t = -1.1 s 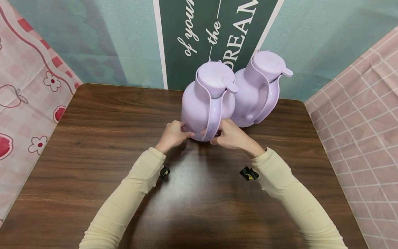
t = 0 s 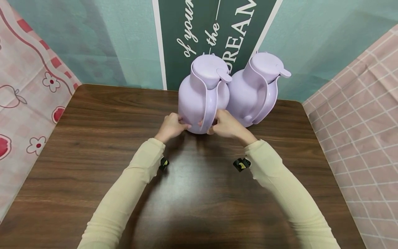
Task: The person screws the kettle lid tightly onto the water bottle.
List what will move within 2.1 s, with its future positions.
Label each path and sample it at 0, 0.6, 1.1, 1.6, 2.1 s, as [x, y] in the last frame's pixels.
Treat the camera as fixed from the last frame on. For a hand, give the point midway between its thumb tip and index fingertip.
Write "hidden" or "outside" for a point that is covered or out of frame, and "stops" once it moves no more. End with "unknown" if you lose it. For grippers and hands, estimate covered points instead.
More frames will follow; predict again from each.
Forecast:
lavender thermos kettle: [204, 98] [202, 93] [202, 89] [203, 87] hidden
left hand: [192, 126] [191, 120] [190, 115] [188, 110] unknown
right hand: [208, 128] [206, 122] [206, 118] [206, 117] unknown

